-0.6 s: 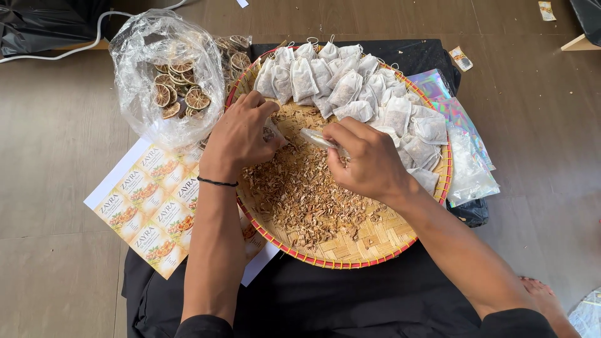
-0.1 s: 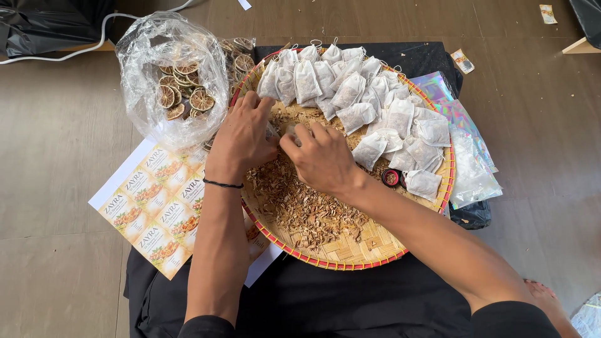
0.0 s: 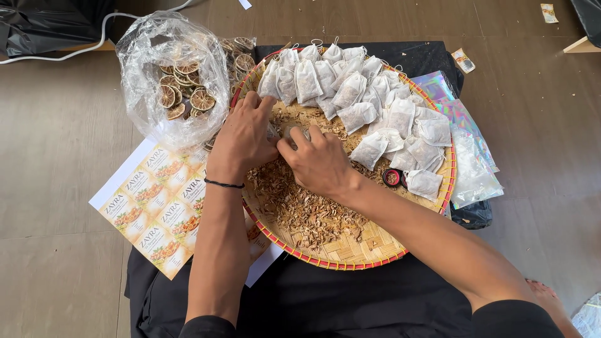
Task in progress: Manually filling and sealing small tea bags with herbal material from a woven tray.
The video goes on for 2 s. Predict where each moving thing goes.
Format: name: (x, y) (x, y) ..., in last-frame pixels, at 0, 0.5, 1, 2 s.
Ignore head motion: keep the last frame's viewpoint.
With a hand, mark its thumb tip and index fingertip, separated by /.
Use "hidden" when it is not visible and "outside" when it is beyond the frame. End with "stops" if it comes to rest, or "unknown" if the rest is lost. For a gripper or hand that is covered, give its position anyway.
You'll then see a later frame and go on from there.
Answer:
small white tea bag: (292, 136) (290, 136) (288, 136) (280, 141)
left hand: (274, 146)/(272, 110) (274, 144)/(273, 102) (271, 135)/(261, 103) (267, 124)/(256, 120)
right hand: (300, 148)/(288, 146) (301, 154)/(287, 139) (293, 162)/(286, 143) (284, 159)/(285, 146)

